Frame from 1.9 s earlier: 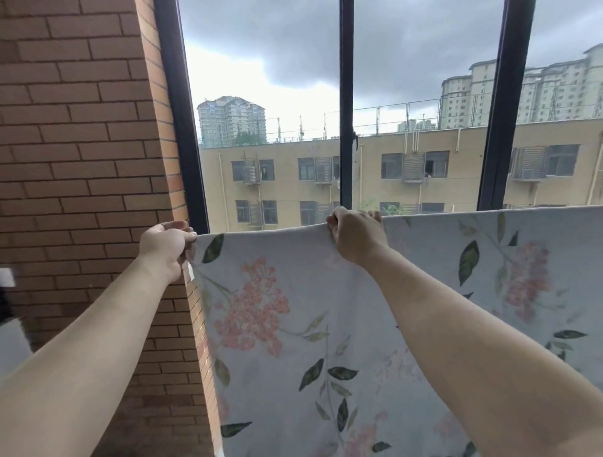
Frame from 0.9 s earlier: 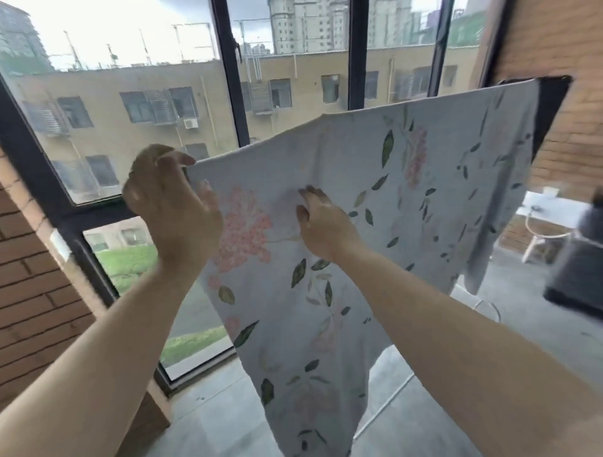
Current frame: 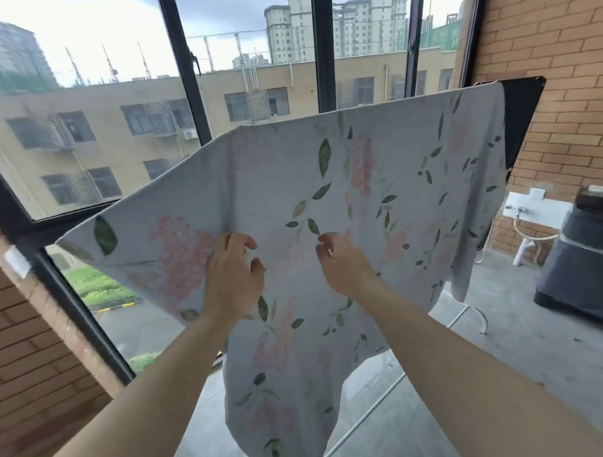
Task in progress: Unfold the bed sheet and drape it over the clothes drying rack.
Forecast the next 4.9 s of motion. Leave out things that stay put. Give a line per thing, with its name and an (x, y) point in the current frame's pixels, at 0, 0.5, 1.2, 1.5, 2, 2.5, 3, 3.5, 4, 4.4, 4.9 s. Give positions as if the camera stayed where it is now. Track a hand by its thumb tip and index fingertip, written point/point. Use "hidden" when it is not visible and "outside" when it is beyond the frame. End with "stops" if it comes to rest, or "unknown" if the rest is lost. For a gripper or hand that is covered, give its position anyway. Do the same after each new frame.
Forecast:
floral bed sheet: (311, 217) (311, 217) (311, 217) (311, 217) (311, 217) (311, 217) (399, 286) (402, 285) (399, 283) stops
left hand: (253, 261)/(253, 247) (316, 325)/(319, 318) (413, 344)/(411, 339) (412, 317)/(412, 312) (415, 292)/(415, 293) (432, 309)/(434, 309) (408, 322)/(404, 320) (408, 318)/(402, 314) (405, 318)/(398, 316) (401, 321)/(397, 321) (401, 318)/(401, 316)
right hand: (320, 243)/(319, 237) (378, 300)/(374, 304) (493, 320)/(484, 326) (467, 295)/(462, 303) (461, 274)/(458, 284) (461, 287)/(458, 290) (428, 297)/(418, 297) (429, 292)/(419, 290) (427, 288)/(418, 291) (426, 291)/(417, 293) (417, 309)/(409, 307)

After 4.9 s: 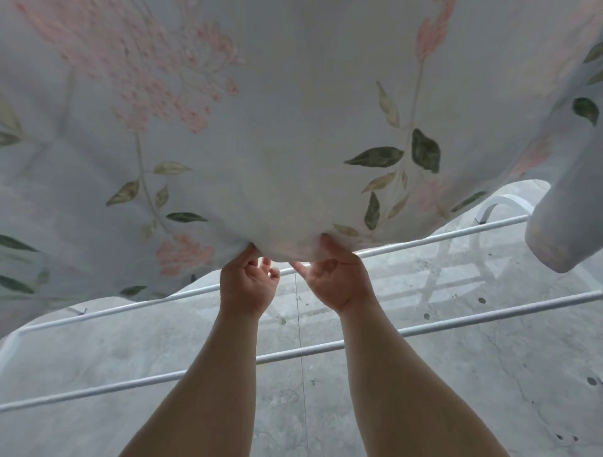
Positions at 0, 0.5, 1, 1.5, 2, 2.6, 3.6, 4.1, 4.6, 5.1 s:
floral bed sheet: (283, 132) (210, 138) (203, 132) (153, 134) (133, 149) (131, 161) (117, 161) (108, 159) (91, 170) (95, 170)
left hand: (267, 245)/(254, 241) (205, 251)/(200, 243) (135, 263)/(132, 247) (61, 304)/(73, 271) outside (11, 302)/(6, 295) (20, 299)/(32, 293) (17, 299)/(13, 295) outside outside
right hand: (313, 239)/(310, 223) (288, 238)/(270, 221) (280, 223)/(281, 220) (156, 282)/(160, 262) (151, 280)/(147, 273) (134, 268)/(133, 269) (123, 285)/(141, 282) (68, 286)/(84, 281) (28, 290)/(47, 290) (48, 280)/(63, 278)

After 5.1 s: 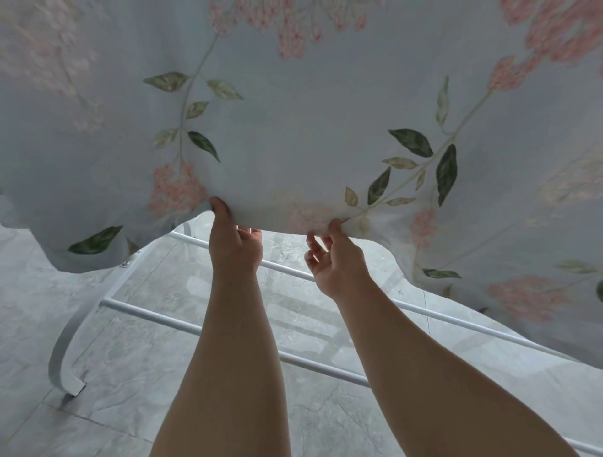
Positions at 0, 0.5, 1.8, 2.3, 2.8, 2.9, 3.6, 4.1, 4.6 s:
floral bed sheet: (330, 127) (310, 115) (499, 164) (499, 164) (499, 164) outside outside outside outside
left hand: (219, 193)/(232, 190) (150, 177)/(171, 165) (232, 256)/(239, 245) (487, 365)/(487, 360) outside outside outside outside outside
right hand: (326, 220)/(321, 222) (305, 214)/(302, 216) (326, 303)/(318, 299) (561, 386)/(543, 369) outside outside outside outside outside

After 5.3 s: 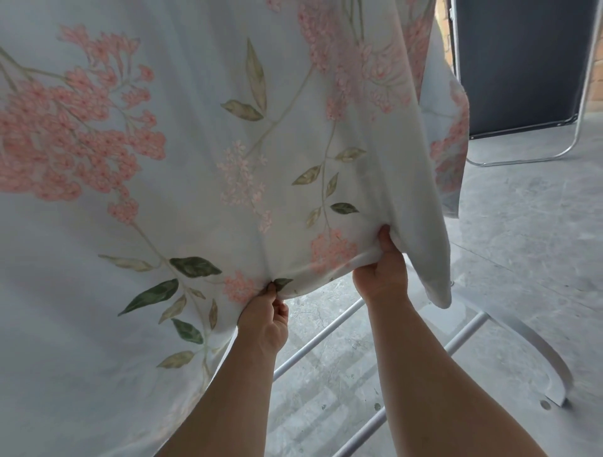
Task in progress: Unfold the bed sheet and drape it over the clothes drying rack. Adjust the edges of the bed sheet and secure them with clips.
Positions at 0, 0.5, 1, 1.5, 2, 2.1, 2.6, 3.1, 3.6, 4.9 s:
floral bed sheet: (198, 184) (177, 160) outside hidden hidden hidden hidden hidden hidden hidden
left hand: (281, 286)/(275, 282) (301, 278)/(306, 286) outside unknown
right hand: (374, 223)/(368, 217) (381, 236)/(389, 240) outside/(489, 17) unknown

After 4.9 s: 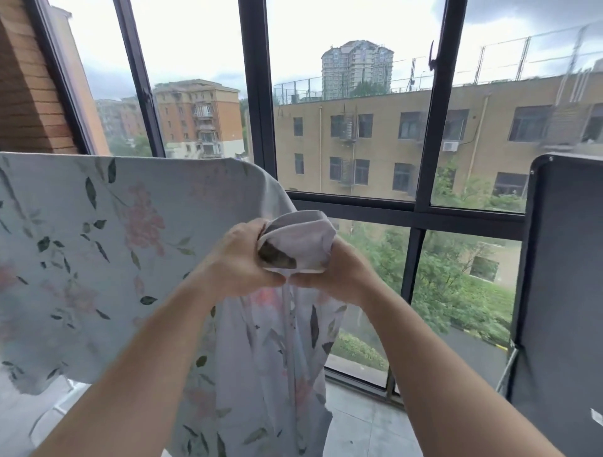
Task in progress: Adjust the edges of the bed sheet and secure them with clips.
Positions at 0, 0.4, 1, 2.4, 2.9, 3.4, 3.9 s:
floral bed sheet: (151, 254) (172, 240) (173, 214) (239, 188) (216, 206) (186, 219) (178, 220)
left hand: (283, 270)/(283, 237) (259, 210)/(270, 208) (267, 181)/(263, 186) (237, 158)/(221, 166) (179, 158)/(185, 159) (137, 170)/(146, 168) (122, 157)/(133, 173)
right hand: (291, 274)/(306, 254) (310, 219)/(303, 202) (295, 190)/(286, 177) (235, 161)/(223, 157) (199, 142)/(189, 157) (159, 150)/(157, 157) (140, 147)/(137, 156)

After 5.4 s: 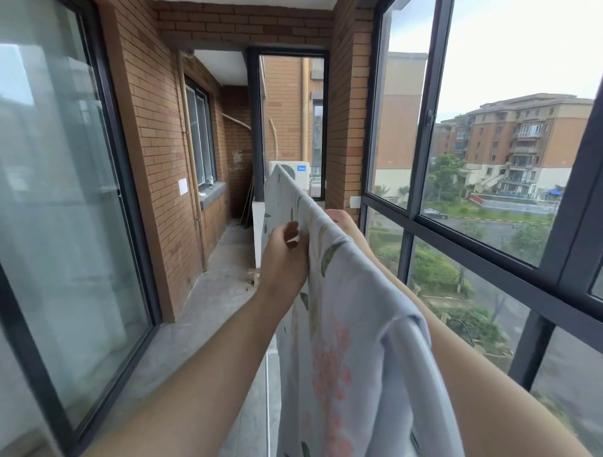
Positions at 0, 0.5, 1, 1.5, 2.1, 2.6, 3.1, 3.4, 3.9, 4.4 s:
floral bed sheet: (330, 311) (351, 355) (340, 297) outside outside outside outside outside outside (368, 431)
left hand: (311, 234)/(302, 235) (346, 302)/(349, 266) (379, 355)/(375, 312) (306, 355)/(323, 267) (377, 353)/(362, 299) (401, 388)/(371, 329) (444, 419)/(363, 343) (435, 410)/(380, 367) (374, 392)/(413, 372) (350, 261)/(362, 244)

